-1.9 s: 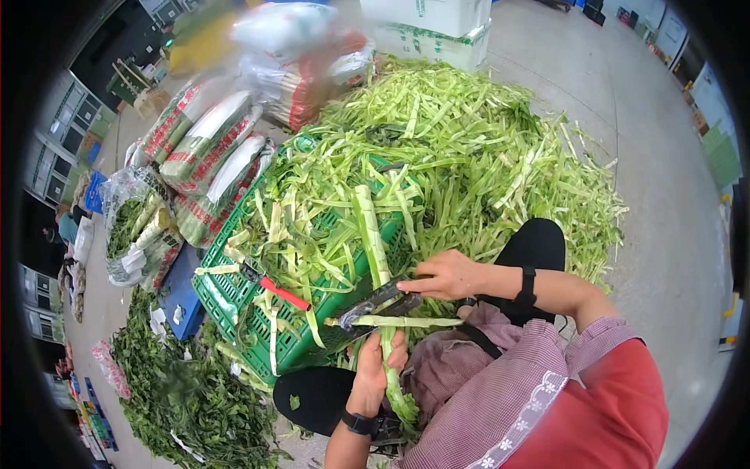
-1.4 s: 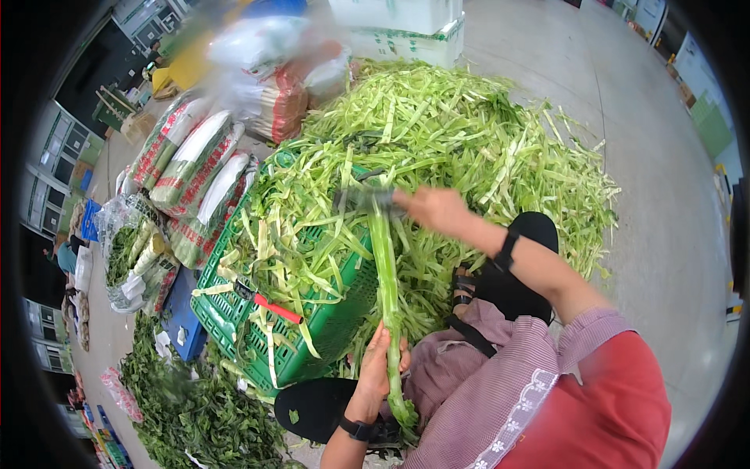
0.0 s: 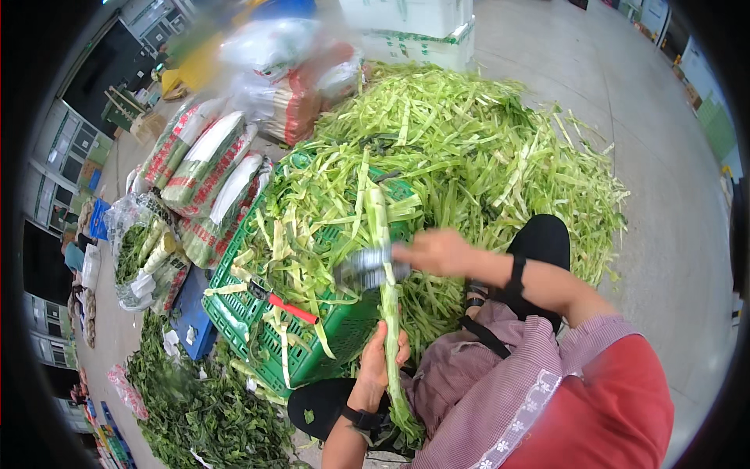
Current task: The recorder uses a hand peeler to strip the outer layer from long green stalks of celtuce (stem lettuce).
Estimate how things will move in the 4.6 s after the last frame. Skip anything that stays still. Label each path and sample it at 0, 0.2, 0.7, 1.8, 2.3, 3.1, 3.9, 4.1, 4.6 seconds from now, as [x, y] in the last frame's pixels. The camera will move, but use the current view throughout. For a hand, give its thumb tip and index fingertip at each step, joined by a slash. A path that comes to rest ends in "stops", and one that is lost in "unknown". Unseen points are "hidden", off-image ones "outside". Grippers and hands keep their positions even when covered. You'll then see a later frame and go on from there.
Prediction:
long celtuce stalk: [389, 299] [387, 295] [385, 296] [386, 295] [381, 297] [377, 300] [385, 296] [383, 308] [404, 242]
large black slotted peeler knife: [375, 265] [409, 172] [398, 192] [434, 154] [433, 159] [397, 189] [408, 173] [383, 211] [467, 99]
left hand: [377, 321]/[399, 319] [375, 320]/[396, 325] [373, 319]/[394, 329] [374, 319]/[391, 326] [370, 318]/[391, 302] [366, 320]/[385, 336] [378, 323]/[391, 336] [383, 327]/[392, 336] [396, 288]/[373, 254]
right hand: [418, 252]/[402, 241] [438, 198]/[430, 178] [427, 212]/[419, 194] [449, 175]/[446, 165] [448, 184]/[445, 170] [428, 209]/[417, 194] [431, 196]/[428, 179] [415, 227]/[409, 210] [435, 139]/[437, 121]

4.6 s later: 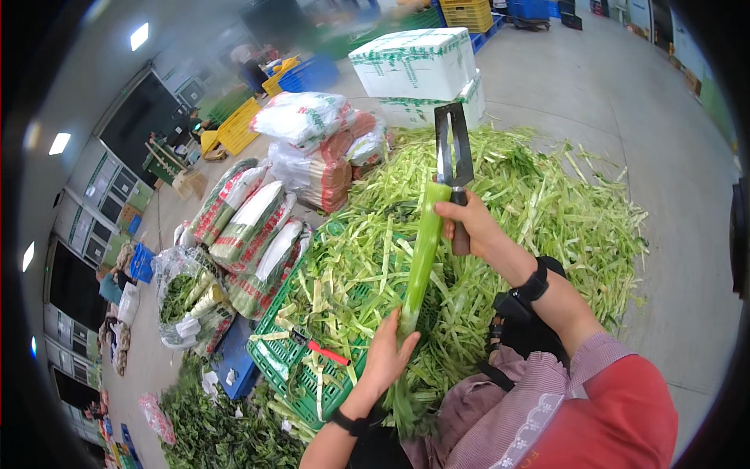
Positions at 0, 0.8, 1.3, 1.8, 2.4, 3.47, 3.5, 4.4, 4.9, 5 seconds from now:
long celtuce stalk: [416, 293] [392, 336] [401, 328] [354, 362] [417, 329] [406, 342] [405, 340] [405, 339] [404, 336] [403, 333]
large black slotted peeler knife: [456, 170] [391, 312] [409, 320] [460, 222] [394, 292] [393, 329] [391, 317] [390, 301] [395, 365] [395, 356]
left hand: [413, 332]/[394, 305] [411, 336]/[398, 327] [419, 330]/[409, 325] [353, 377]/[317, 388] [443, 391]/[451, 376] [423, 377]/[418, 366] [424, 378]/[418, 366] [426, 373]/[416, 366] [417, 374]/[417, 375] [420, 376]/[417, 375]
right hand: [432, 208]/[436, 192] [444, 306]/[418, 292] [460, 309]/[432, 297] [490, 243]/[484, 223] [425, 295]/[411, 283] [428, 315]/[410, 310] [426, 308]/[409, 304] [423, 295]/[405, 287] [434, 349]/[410, 347] [432, 340]/[411, 338]

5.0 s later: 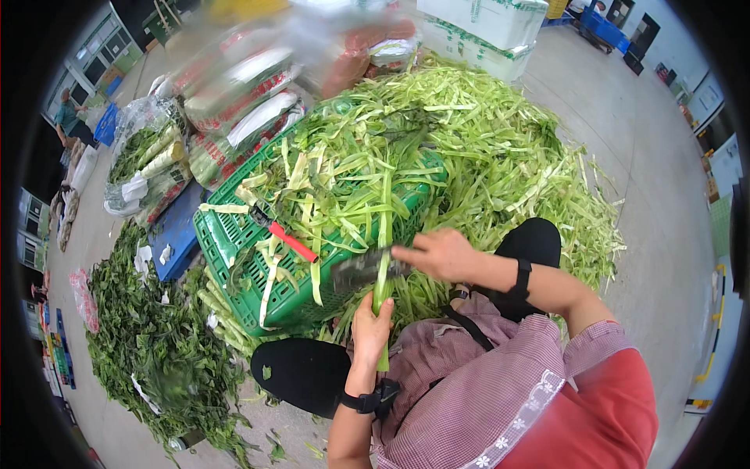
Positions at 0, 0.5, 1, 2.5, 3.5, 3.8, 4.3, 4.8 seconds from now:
long celtuce stalk: [386, 244] [374, 247] [376, 245] [375, 248] [368, 239] [379, 240] [379, 251] [380, 248]
large black slotted peeler knife: [373, 267] [383, 177] [398, 163] [378, 184] [407, 167] [374, 264] [412, 146] [367, 280]
left hand: [391, 300]/[384, 298] [385, 288]/[364, 278] [391, 291]/[370, 280] [388, 291]/[375, 281] [380, 292]/[352, 271] [396, 292]/[383, 273] [391, 308]/[368, 284] [398, 308]/[381, 289]
right hand: [420, 263]/[399, 252] [419, 195]/[410, 177] [429, 177]/[420, 163] [413, 199]/[403, 181] [440, 185]/[433, 166] [419, 259]/[399, 248] [437, 166]/[431, 151] [413, 276]/[393, 267]

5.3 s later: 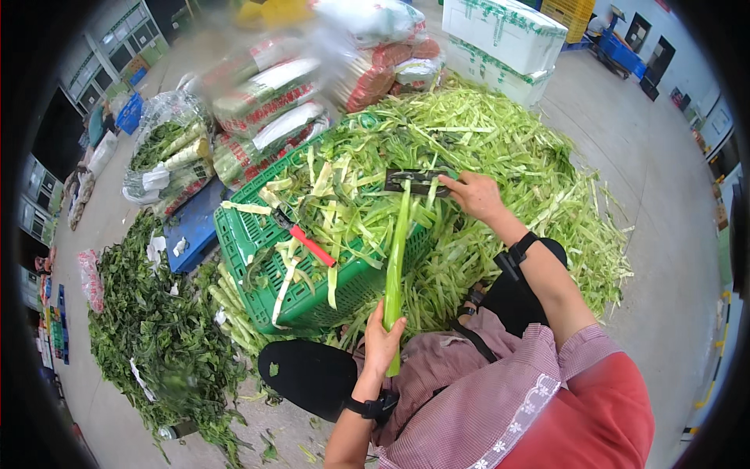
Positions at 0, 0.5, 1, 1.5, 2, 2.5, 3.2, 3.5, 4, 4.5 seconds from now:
long celtuce stalk: [396, 267] [388, 262] [386, 252] [274, 397] outside hidden hidden hidden hidden hidden
large black slotted peeler knife: [420, 183] [490, 117] [414, 135] [438, 109] hidden hidden [408, 205] [416, 217] [450, 163] [388, 216]
left hand: [402, 321]/[382, 298] [399, 335]/[399, 314] [380, 342]/[425, 312] [314, 434]/[307, 407] outside outside [440, 281]/[440, 277] [437, 269]/[409, 239] [441, 314]/[447, 297] [322, 245]/[305, 245]
right hand: [453, 194]/[442, 180] [478, 130]/[476, 142] [402, 158]/[393, 162] [406, 126]/[406, 134] [400, 129]/[404, 127] [410, 172]/[407, 152] [446, 249]/[444, 245] [456, 243]/[450, 232] [483, 191]/[486, 182] [423, 236]/[416, 215]

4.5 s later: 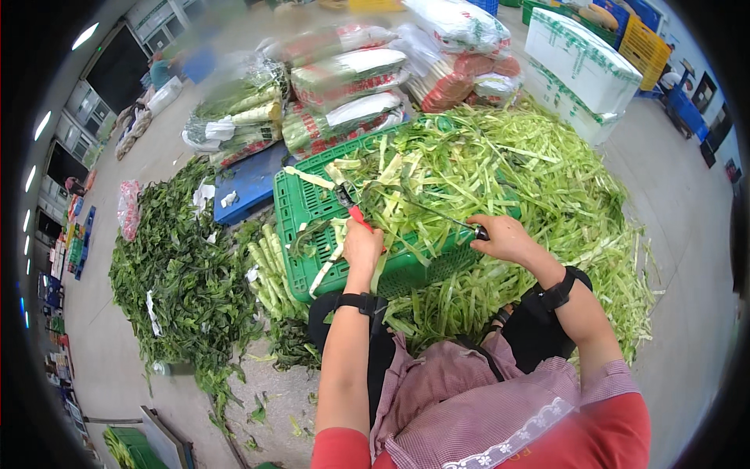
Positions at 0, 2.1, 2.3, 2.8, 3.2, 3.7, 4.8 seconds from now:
large black slotted peeler knife: [445, 218] [520, 216] [507, 228] [508, 230] [472, 231] [483, 230] [449, 236]
red-handled peeler: [356, 215] [300, 203] stops
short celtuce piece: hidden hidden [284, 320] [283, 271] [424, 265] [437, 275] [421, 277]
left hand: [374, 230]/[356, 227] [314, 309]/[301, 309] [289, 319]/[281, 321] [259, 270]/[260, 256] [415, 246]/[436, 241] [425, 270]/[442, 270] [405, 277]/[425, 279]
right hand: [473, 245]/[471, 224] [546, 227]/[543, 206] [536, 243]/[528, 223] [531, 254]/[530, 233] [483, 260]/[483, 230] [504, 262]/[504, 237] [488, 262]/[482, 236]

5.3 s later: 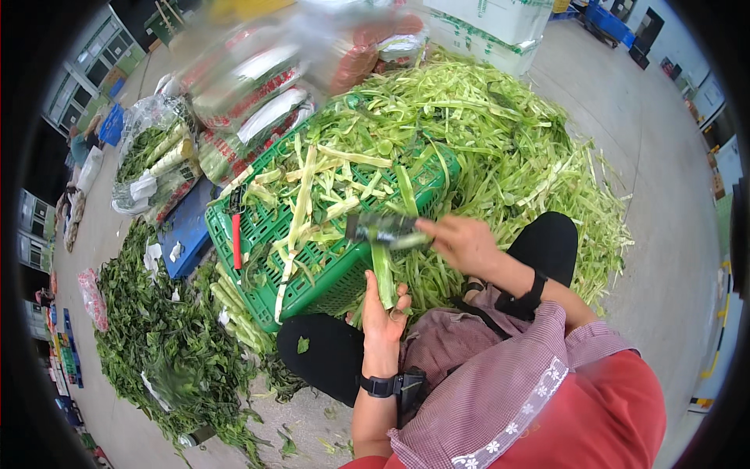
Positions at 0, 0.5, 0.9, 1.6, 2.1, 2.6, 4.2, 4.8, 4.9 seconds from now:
large black slotted peeler knife: [388, 230] [403, 206] [405, 205] [400, 212] [400, 212] [381, 258] [436, 195] [386, 208] [383, 205]
short celtuce piece: [383, 271] [385, 273] [383, 279] [384, 278] [381, 279] [380, 290] [373, 287] [413, 295] [390, 288]
left hand: [366, 271]/[388, 267] [364, 277]/[390, 272] [368, 279]/[391, 269] [369, 282]/[389, 279] [368, 280]/[387, 267] [363, 274]/[383, 262] [363, 292]/[379, 274] [404, 293]/[415, 281] [376, 287]/[393, 283]
right hand: [441, 237]/[426, 215] [446, 230]/[434, 206] [447, 230]/[435, 208] [441, 239]/[426, 224] [441, 237]/[432, 213] [431, 266]/[412, 249] [440, 233]/[439, 217] [415, 266]/[398, 245] [406, 242]/[403, 209]

